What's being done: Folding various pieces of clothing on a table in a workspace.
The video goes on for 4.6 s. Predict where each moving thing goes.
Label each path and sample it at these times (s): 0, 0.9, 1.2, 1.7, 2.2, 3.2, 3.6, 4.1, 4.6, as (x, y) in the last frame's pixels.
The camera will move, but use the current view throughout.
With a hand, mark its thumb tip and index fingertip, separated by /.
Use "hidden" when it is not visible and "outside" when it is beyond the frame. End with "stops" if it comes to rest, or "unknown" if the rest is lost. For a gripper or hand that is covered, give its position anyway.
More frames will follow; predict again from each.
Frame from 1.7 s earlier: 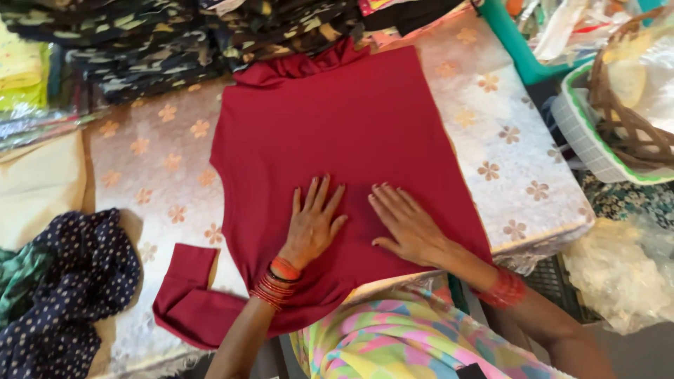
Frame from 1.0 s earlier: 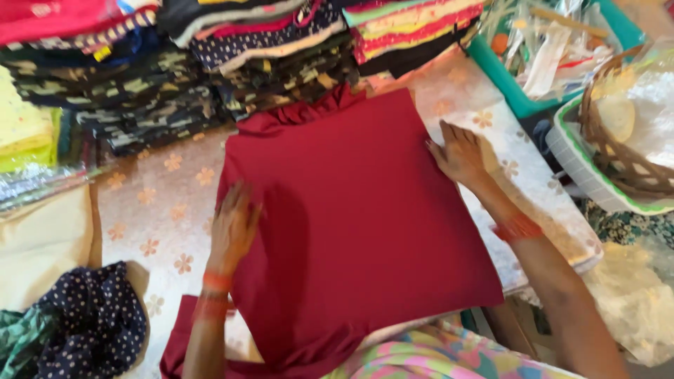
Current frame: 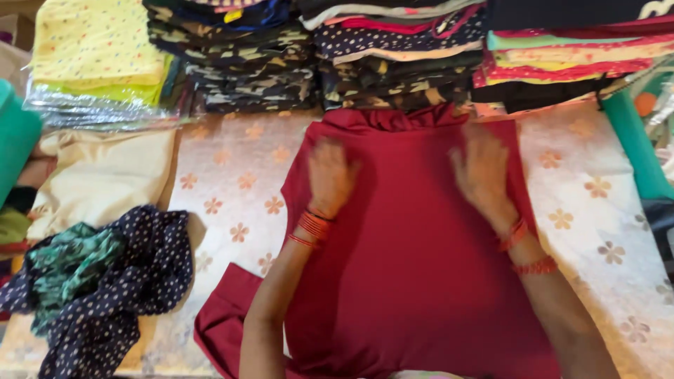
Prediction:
maroon long-sleeved shirt: (411, 242) (411, 242) (411, 242) (411, 242) (411, 242) (398, 253) (397, 237) (396, 206) (395, 205)
left hand: (350, 162)/(333, 144) (383, 244)/(371, 208) (309, 284)/(299, 252) (350, 334)/(337, 291) (355, 318)/(346, 279) outside (210, 227)/(212, 225) (292, 229)/(278, 237) (302, 224)/(291, 222)
right hand: (460, 150)/(475, 127) (435, 246)/(444, 207) (511, 290)/(519, 255) (467, 358)/(463, 312) outside/(501, 355) outside/(539, 361) (534, 289)/(524, 277) (515, 238)/(516, 215) (516, 243)/(510, 230)

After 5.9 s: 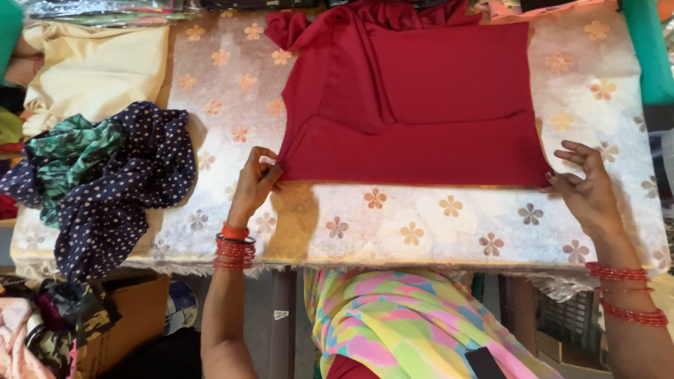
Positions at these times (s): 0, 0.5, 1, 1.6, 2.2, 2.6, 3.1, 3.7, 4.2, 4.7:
maroon long-sleeved shirt: (409, 107) (401, 142) (403, 142) (406, 141) (398, 138) (398, 138) (403, 136) (387, 147) (396, 149) (386, 142)
left hand: (278, 168)/(273, 159) (272, 214)/(271, 203) (273, 213)/(269, 204) (286, 220)/(280, 206) (363, 220)/(370, 186) (324, 209)/(312, 178) (378, 213)/(387, 182) (390, 180)/(395, 162) (387, 180)/(394, 159) (381, 160)/(388, 149)
right hand: (554, 178)/(567, 148) (538, 215)/(548, 177) (543, 212)/(556, 174) (537, 224)/(550, 185) (453, 204)/(462, 167) (502, 192)/(512, 164) (512, 164)/(513, 150) (287, 60)/(285, 53) outside outside

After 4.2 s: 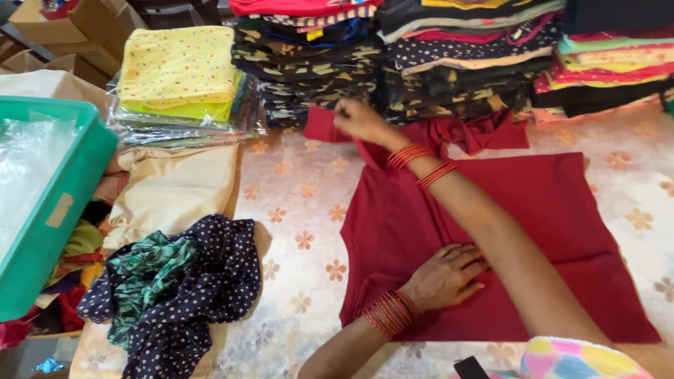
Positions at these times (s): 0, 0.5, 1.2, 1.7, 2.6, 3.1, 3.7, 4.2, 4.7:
maroon long-sleeved shirt: (474, 247) (487, 252) (502, 249) (490, 246) (480, 236) (484, 231) (481, 240) (487, 239) (498, 241)
left hand: (481, 287)/(486, 264) (473, 265)/(479, 254) (420, 227)/(414, 207) (401, 157)/(433, 169) (402, 160)/(397, 152) (433, 227)/(435, 240) (393, 206)/(406, 213) (386, 269)/(381, 244) (360, 277)/(364, 258)
right hand: (336, 120)/(339, 116) (431, 39)/(441, 6) (473, 56)/(489, 43) (447, 104)/(456, 91) (421, 169)/(420, 137) (428, 154)/(429, 144) (434, 189)/(429, 181) (537, 282)/(521, 274) (568, 289)/(549, 280)

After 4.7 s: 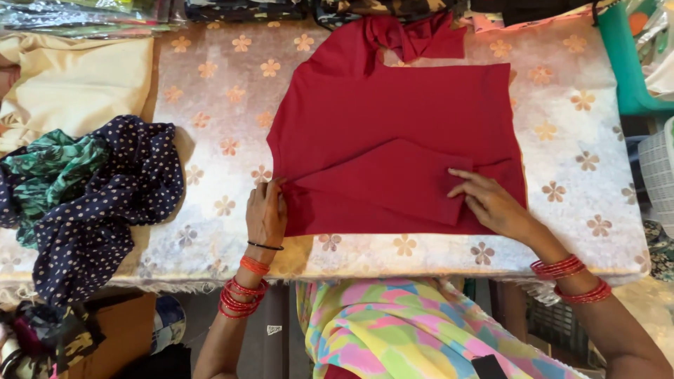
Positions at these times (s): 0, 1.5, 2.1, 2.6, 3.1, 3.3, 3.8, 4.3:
maroon long-sleeved shirt: (396, 153) (422, 152) (422, 152) (420, 148) (427, 169) (423, 195) (421, 208) (435, 191)
left hand: (279, 198)/(281, 178) (315, 217)/(308, 189) (316, 72)/(310, 57) (312, 84)/(304, 65) (294, 98)/(288, 90) (280, 146)/(271, 138) (266, 166)/(281, 160) (289, 129)/(288, 126)
right hand: (471, 204)/(455, 196) (516, 197)/(520, 164) (493, 78)/(490, 57) (489, 87)/(493, 73) (500, 104)/(502, 97) (500, 150)/(500, 141) (511, 181)/(498, 171) (510, 128)/(516, 122)

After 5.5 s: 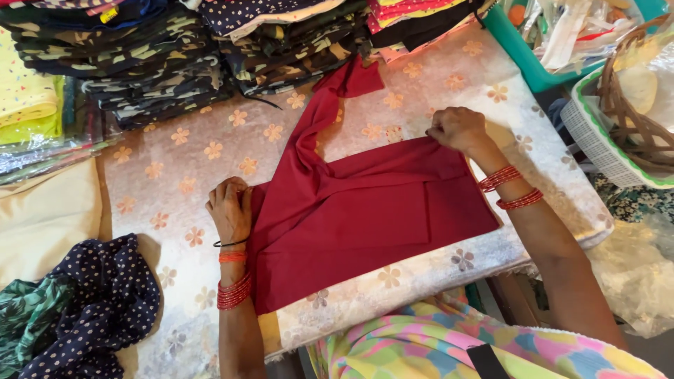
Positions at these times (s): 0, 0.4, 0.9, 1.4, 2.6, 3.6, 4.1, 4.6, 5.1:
maroon long-sleeved shirt: (363, 216) (361, 211) (358, 215) (355, 217) (342, 242) (358, 227) (351, 234) (355, 231) (347, 230)
left hand: (250, 189)/(244, 189) (246, 189)/(241, 187) (247, 192)/(243, 188) (244, 191)/(240, 188) (268, 207)/(268, 196) (321, 288)/(321, 284) (350, 304)/(351, 282) (360, 327)/(363, 319) (371, 336)/(373, 324)
right hand: (432, 131)/(439, 130) (444, 114)/(451, 102) (452, 184)/(447, 174) (436, 168)/(441, 160) (425, 271)/(412, 245) (566, 272)/(566, 254) (601, 339)/(592, 322) unknown

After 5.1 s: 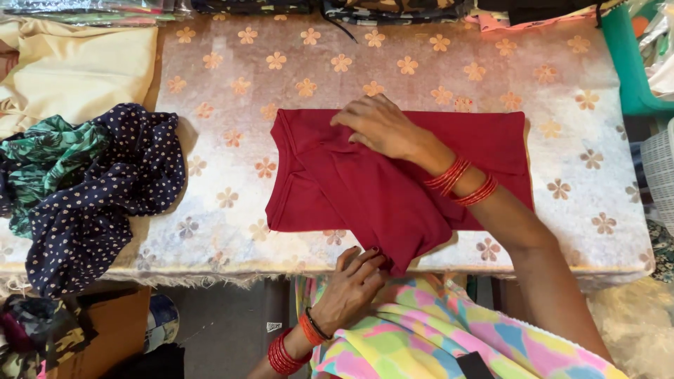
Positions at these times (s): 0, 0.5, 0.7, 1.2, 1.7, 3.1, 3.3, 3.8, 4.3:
left hand: (377, 286)/(382, 276) (396, 280)/(395, 258) (392, 284)/(396, 272) (394, 296)/(394, 284) (379, 238)/(369, 186) (325, 155)/(333, 139) (357, 141)/(367, 121) (365, 134)/(361, 102) (401, 162)/(396, 149)
right hand: (349, 147)/(337, 127) (435, 236)/(432, 211) (442, 243)/(436, 222) (441, 270)/(426, 228) (412, 208)/(389, 194) (352, 161)/(343, 146) (346, 219)/(332, 187) (401, 164)/(397, 143) (464, 136)/(472, 125)

